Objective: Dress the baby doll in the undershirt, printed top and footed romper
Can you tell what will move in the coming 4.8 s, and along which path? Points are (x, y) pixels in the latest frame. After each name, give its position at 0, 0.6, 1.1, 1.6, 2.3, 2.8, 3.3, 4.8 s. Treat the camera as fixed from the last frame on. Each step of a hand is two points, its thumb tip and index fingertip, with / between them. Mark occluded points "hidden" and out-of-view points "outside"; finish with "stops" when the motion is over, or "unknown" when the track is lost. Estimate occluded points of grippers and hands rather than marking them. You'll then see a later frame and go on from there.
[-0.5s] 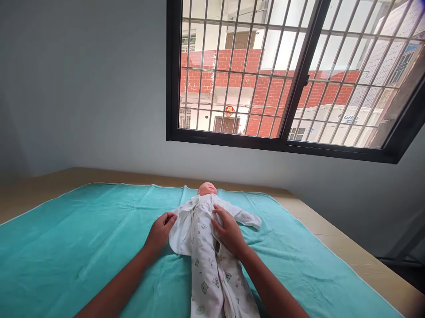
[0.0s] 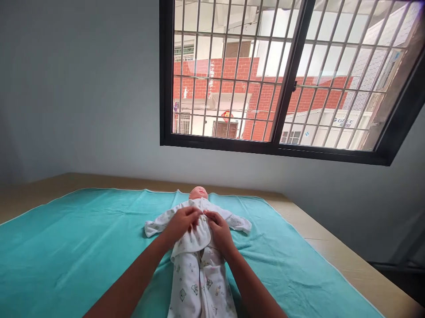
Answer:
white printed baby top: (198, 225) (197, 223) (197, 227) (197, 225) (199, 217) (198, 219) (199, 220) (197, 213)
left hand: (205, 221)/(206, 228) (194, 205)/(196, 203) (196, 199)/(198, 198) (197, 197)/(199, 198) (203, 222)/(204, 224) (198, 216)/(199, 219) (199, 216)/(200, 218) (202, 218)/(203, 221)
right hand: (209, 219)/(206, 214) (209, 219)/(205, 217) (201, 201)/(203, 203) (203, 198)/(201, 201) (206, 232)/(203, 231) (203, 224)/(206, 225) (205, 219)/(204, 225) (200, 224)/(201, 226)

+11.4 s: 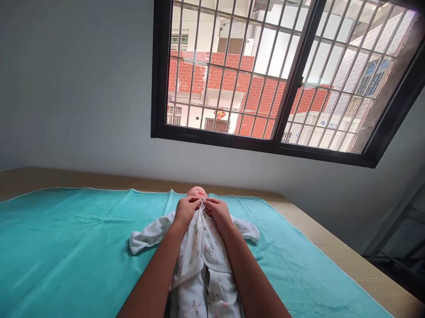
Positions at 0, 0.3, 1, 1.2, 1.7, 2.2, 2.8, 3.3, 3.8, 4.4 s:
left hand: (203, 201)/(204, 201) (203, 202)/(202, 202) (202, 200)/(201, 197) (200, 201)/(199, 196) (203, 202)/(197, 195) (201, 204)/(198, 195) (179, 217)/(180, 212) (134, 238)/(131, 236) (133, 233)/(130, 228) (120, 232)/(118, 228)
right hand: (203, 203)/(202, 202) (203, 204)/(202, 204) (201, 206)/(201, 204) (202, 204)/(200, 203) (201, 205)/(205, 206) (204, 203)/(201, 202) (221, 217)/(217, 212) (252, 228)/(254, 233) (253, 226)/(254, 222) (262, 227)/(266, 225)

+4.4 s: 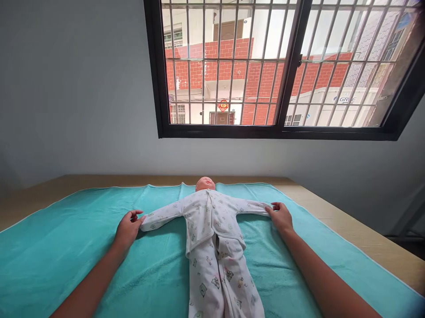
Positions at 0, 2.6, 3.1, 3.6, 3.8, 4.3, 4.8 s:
white printed baby top: (211, 216) (210, 208) stops
white printed baby romper: (220, 276) (219, 264) (218, 267) (222, 278) stops
right hand: (267, 207)/(271, 205) (236, 308)/(233, 313) outside (244, 307)/(240, 309) (247, 272)/(239, 264) (225, 230)/(218, 223) (227, 220)/(221, 220)

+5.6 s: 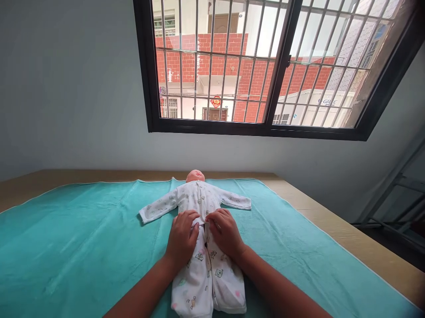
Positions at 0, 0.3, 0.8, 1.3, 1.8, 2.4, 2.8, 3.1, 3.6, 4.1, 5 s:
white printed baby romper: (208, 265) (208, 265) (208, 265) (208, 265) (208, 265) (208, 265) (208, 265) (208, 265) (214, 252) stops
left hand: (196, 224)/(201, 220) (194, 223)/(198, 225) (191, 222)/(195, 221) (163, 211)/(165, 209) (148, 214)/(151, 213) (166, 212)/(168, 209) (204, 236)/(204, 244) (211, 269)/(210, 277) (202, 298)/(212, 297) (200, 299)/(207, 302) (187, 276)/(193, 286)
right hand: (210, 219)/(206, 222) (210, 219)/(205, 217) (211, 219)/(207, 221) (234, 205)/(231, 207) (248, 210)/(248, 207) (220, 219)/(220, 205) (221, 219)/(217, 206) (228, 231)/(221, 223) (223, 286)/(218, 278) (235, 287)/(227, 280) (243, 265)/(235, 268)

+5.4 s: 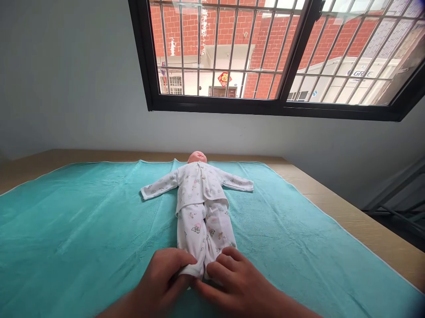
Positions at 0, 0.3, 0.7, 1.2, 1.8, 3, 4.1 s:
white printed baby romper: (205, 232) (205, 232) (205, 237) (203, 230) (204, 229) (203, 229) (200, 215)
left hand: (189, 274)/(191, 264) (193, 271)/(196, 276) (178, 281)/(176, 286) (210, 295)/(201, 300) (205, 277)/(211, 277) (205, 275)/(209, 274) (191, 199)/(189, 190)
right hand: (209, 285)/(196, 283) (210, 276)/(212, 282) (216, 290)/(215, 293) (209, 282)/(210, 283) (213, 282)/(215, 277) (215, 287)/(211, 290) (206, 214)/(205, 197)

